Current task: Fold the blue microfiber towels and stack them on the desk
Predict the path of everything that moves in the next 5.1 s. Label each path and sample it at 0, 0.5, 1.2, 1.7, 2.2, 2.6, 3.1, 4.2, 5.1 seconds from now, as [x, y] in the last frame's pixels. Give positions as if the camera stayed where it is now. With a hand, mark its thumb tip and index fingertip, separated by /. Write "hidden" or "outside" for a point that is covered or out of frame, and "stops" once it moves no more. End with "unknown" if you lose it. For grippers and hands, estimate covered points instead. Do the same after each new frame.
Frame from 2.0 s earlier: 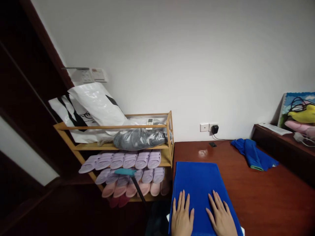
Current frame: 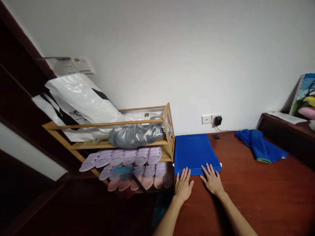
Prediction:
blue microfiber towel with green trim: [259, 146] [259, 146] [259, 146] [258, 146] [266, 146] [254, 194] [244, 206] [205, 217] [205, 215]
left hand: [193, 181]/[191, 170] [192, 180]/[190, 169] [192, 178]/[191, 168] [190, 179]/[190, 168] [190, 178]/[190, 168] [194, 183]/[197, 172] outside/[251, 228] [192, 206]/[192, 202] [194, 207]/[195, 200]
right hand: [201, 176]/[202, 166] [241, 174]/[241, 168] [254, 165]/[254, 165] [255, 160]/[256, 155] [277, 145]/[278, 144] [239, 202]/[234, 198] [251, 205]/[250, 194] [194, 191]/[192, 189] [209, 208]/[207, 193]

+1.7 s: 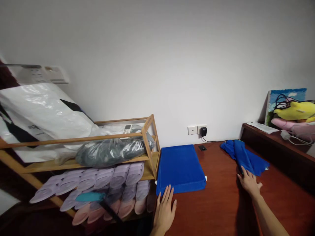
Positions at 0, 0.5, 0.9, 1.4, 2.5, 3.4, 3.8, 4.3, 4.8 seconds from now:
blue microfiber towel with green trim: [243, 157] [249, 158] [239, 221] outside outside outside outside outside outside
left hand: [174, 201]/[175, 187] [174, 200]/[174, 187] [177, 207]/[180, 193] outside outside/[172, 234] outside/[177, 230] outside/[175, 230] outside/[174, 232] outside/[171, 232]
right hand: [240, 172]/[242, 166] [258, 156]/[259, 156] [224, 229]/[219, 223] [238, 229]/[238, 214] [174, 220]/[173, 217] outside/[191, 219] outside/[195, 224] [209, 232]/[204, 215] [238, 227]/[230, 211]

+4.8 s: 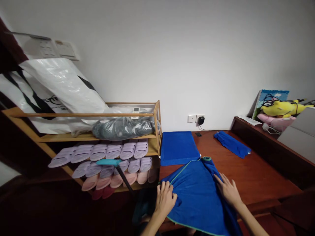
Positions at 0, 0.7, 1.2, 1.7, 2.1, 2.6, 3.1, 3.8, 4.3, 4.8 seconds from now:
blue microfiber towel with green trim: [197, 195] [199, 193] [200, 194] [202, 193] [205, 191] [205, 193] [202, 192] [202, 189] [201, 179] [200, 175]
left hand: [171, 193]/[173, 187] [168, 192]/[169, 189] [168, 192]/[169, 189] [168, 192]/[169, 189] [168, 192]/[169, 187] [165, 196]/[168, 192] [165, 190]/[167, 187] [160, 169]/[159, 173] [160, 162]/[159, 165] [163, 152]/[161, 155]
right hand: [220, 184]/[216, 176] [219, 187]/[221, 177] [222, 183]/[220, 176] [233, 189]/[230, 182] [255, 183]/[256, 178] [218, 183]/[217, 177] [235, 167]/[236, 167] [239, 158]/[239, 160] unknown

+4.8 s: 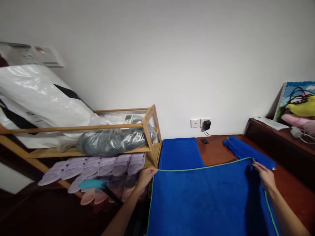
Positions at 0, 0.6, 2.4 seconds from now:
blue microfiber towel with green trim: [207, 202] [207, 195] [216, 222]
left hand: [159, 169]/[158, 172] [158, 165]/[159, 169] outside/[166, 232]
right hand: [254, 164]/[254, 163] [245, 162]/[247, 161] outside/[251, 218]

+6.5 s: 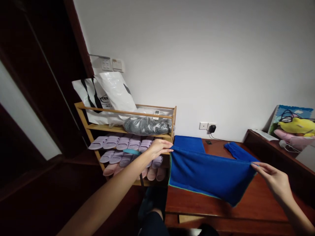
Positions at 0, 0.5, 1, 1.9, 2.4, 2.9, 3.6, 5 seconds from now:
blue microfiber towel with green trim: [211, 176] [206, 178] [207, 175] [212, 175] [219, 185] [208, 192] [199, 178] [199, 178]
left hand: [174, 146]/[172, 145] [171, 155]/[172, 154] [175, 153]/[176, 148] [177, 152]/[177, 153] [173, 161]/[172, 161] [172, 165]/[169, 165] [178, 153]/[174, 158] [190, 181]/[191, 169]
right hand: [254, 166]/[253, 164] [248, 169]/[247, 166] [251, 166]/[250, 164] [260, 174]/[261, 170] [282, 182]/[282, 178] [246, 171]/[248, 177] [225, 161]/[225, 165] [196, 182]/[197, 172]

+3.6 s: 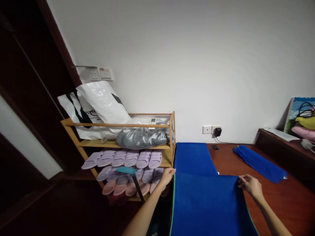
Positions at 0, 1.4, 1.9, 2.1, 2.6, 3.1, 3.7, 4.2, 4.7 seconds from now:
plain blue microfiber towel: [195, 159] [195, 159] [195, 159] [195, 159] [195, 159] [195, 159] [194, 160] [201, 169] [204, 180]
blue microfiber towel with green trim: [209, 206] [209, 205] [210, 215] [211, 218] stops
left hand: [181, 168]/[176, 175] [198, 205]/[198, 189] [184, 222]/[184, 202] [183, 228]/[182, 207] outside/[181, 218] [183, 214]/[185, 205] [188, 183]/[185, 172] [195, 196]/[192, 182] [191, 216]/[190, 200]
right hand: [239, 175]/[240, 179] [206, 204]/[206, 189] [231, 223]/[232, 204] [241, 230]/[238, 211] outside/[243, 228] [239, 208]/[238, 196] [210, 184]/[211, 174] [220, 198]/[221, 185] [237, 225]/[233, 206]

